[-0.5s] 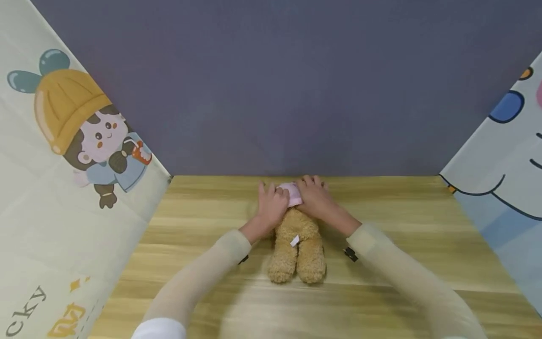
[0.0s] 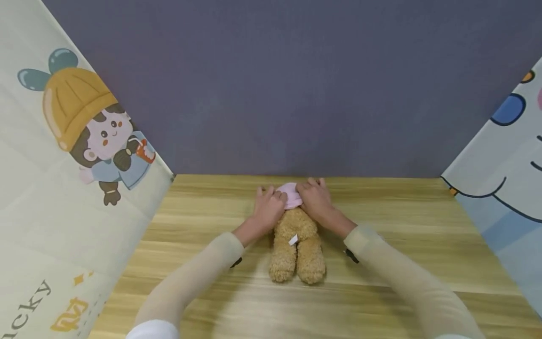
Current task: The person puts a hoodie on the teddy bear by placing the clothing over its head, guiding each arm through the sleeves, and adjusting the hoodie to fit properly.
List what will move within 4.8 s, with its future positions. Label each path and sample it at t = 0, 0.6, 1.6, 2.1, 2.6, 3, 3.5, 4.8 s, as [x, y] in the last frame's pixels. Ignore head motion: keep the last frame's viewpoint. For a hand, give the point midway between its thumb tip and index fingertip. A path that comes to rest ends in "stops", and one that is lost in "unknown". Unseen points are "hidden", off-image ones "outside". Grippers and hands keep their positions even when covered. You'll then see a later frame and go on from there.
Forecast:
tan teddy bear: [295, 226] [297, 225] [304, 222] [309, 231] [304, 222] [305, 212] [300, 216] [300, 224]
small pink hoodie: [290, 195] [295, 194] [301, 201] [310, 206] [305, 204] [304, 192] [302, 196] [299, 205]
left hand: [285, 200] [288, 193] [296, 206] [304, 214] [306, 223] [303, 207] [296, 205] [294, 222]
right hand: [302, 195] [300, 194] [314, 196] [324, 215] [321, 222] [320, 209] [317, 214] [318, 222]

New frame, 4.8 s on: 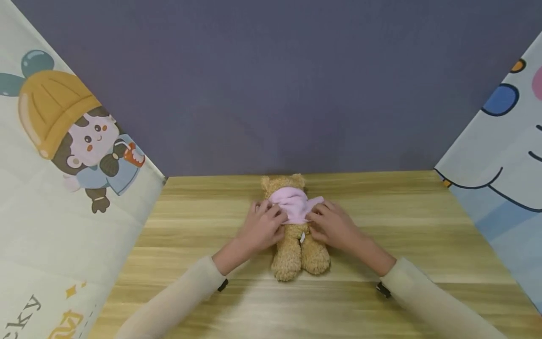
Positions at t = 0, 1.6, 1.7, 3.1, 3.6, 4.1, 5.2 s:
small pink hoodie: [292, 205] [287, 207] [286, 208] [285, 221] [282, 206] [282, 215] [284, 211]
right hand: [311, 221] [295, 228] [295, 230] [310, 234] [310, 217] [312, 228] [310, 217]

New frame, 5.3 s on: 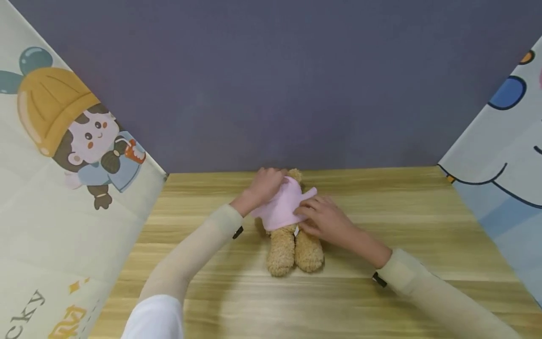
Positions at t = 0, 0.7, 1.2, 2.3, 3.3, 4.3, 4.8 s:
left hand: [291, 178] [283, 179] [262, 224] [275, 215] [278, 211] [279, 226] [281, 204]
right hand: [304, 218] [297, 228] [298, 229] [298, 229] [306, 221] [312, 226] [310, 226]

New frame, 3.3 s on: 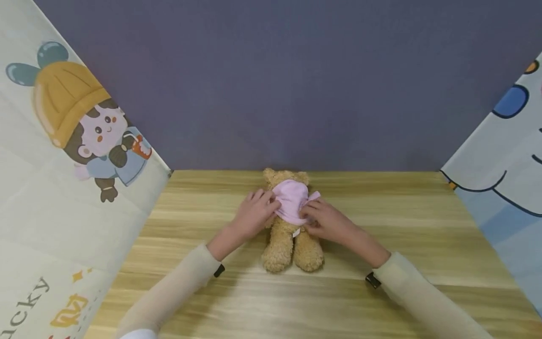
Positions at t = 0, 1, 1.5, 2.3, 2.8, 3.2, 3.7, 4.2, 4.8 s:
tan teddy bear: [291, 218] [289, 220] [289, 221] [291, 218] [287, 221] [289, 218] [286, 215] [298, 220] [305, 220]
small pink hoodie: [291, 202] [290, 208] [290, 207] [292, 202] [287, 210] [289, 201] [298, 192] [299, 200] [304, 202]
left hand: [281, 211] [282, 226] [284, 204] [286, 198] [275, 229] [261, 208] [284, 197] [280, 212] [295, 215]
right hand: [309, 222] [314, 227] [312, 228] [314, 222] [301, 226] [311, 211] [303, 206] [321, 202] [317, 217]

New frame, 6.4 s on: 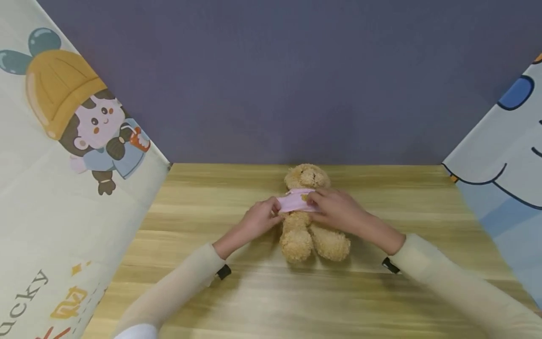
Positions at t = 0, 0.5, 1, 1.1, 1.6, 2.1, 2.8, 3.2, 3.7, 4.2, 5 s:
tan teddy bear: [307, 211] [313, 210] [320, 207] [319, 207] [319, 207] [317, 211] [317, 211] [318, 209] [293, 214] [299, 205] [289, 205]
left hand: [285, 216] [290, 213] [301, 207] [301, 208] [287, 202] [281, 197] [280, 196] [284, 196] [264, 199] [305, 200] [299, 193]
right hand: [311, 212] [297, 207] [303, 199] [302, 199] [306, 199] [310, 211] [297, 205] [296, 201] [317, 214] [310, 204] [308, 202]

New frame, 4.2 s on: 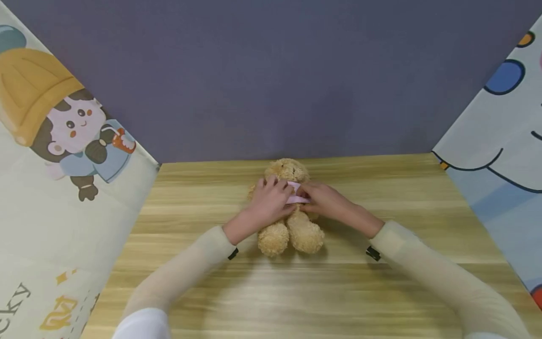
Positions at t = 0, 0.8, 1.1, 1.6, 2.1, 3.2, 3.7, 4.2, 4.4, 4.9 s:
tan teddy bear: [289, 205] [278, 205] [280, 207] [277, 210] [276, 212] [271, 220] [273, 218] [277, 217] [276, 218] [285, 222]
small pink hoodie: [294, 193] [289, 192] [291, 194] [289, 197] [276, 199] [281, 210] [279, 206] [277, 207] [275, 208] [284, 214]
left hand: [295, 200] [289, 193] [288, 197] [286, 201] [298, 197] [301, 205] [304, 210] [258, 199] [253, 207] [259, 208]
right hand: [301, 204] [298, 203] [303, 208] [303, 206] [300, 205] [309, 200] [311, 204] [307, 200] [302, 207] [312, 209]

